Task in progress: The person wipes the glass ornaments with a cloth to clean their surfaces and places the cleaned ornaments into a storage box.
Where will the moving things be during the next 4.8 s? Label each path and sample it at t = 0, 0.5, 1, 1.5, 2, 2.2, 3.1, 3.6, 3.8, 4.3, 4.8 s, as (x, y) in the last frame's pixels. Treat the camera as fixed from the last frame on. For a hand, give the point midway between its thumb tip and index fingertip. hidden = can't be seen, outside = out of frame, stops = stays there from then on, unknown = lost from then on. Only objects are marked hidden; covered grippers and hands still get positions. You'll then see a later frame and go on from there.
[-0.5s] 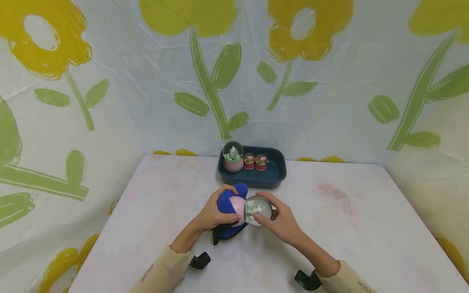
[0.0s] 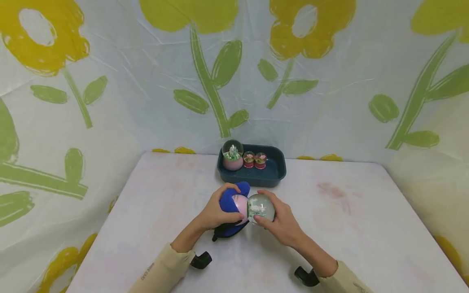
large snow globe with pink base: (254, 208) (259, 209) (263, 207) (281, 172) (278, 156) (277, 157) (271, 162) stops
blue cloth with black edge: (231, 210) (234, 210) (238, 212) (234, 207) (235, 214) (234, 217) (236, 219) (237, 219) (237, 220) (224, 216) (185, 192)
left hand: (248, 202) (253, 202) (255, 202) (242, 192) (248, 201) (249, 204) (251, 206) (251, 207) (251, 207) (236, 203) (204, 182)
right hand: (261, 206) (266, 208) (273, 200) (293, 163) (289, 147) (286, 147) (279, 156) (277, 160) (278, 161) (281, 160) (305, 163)

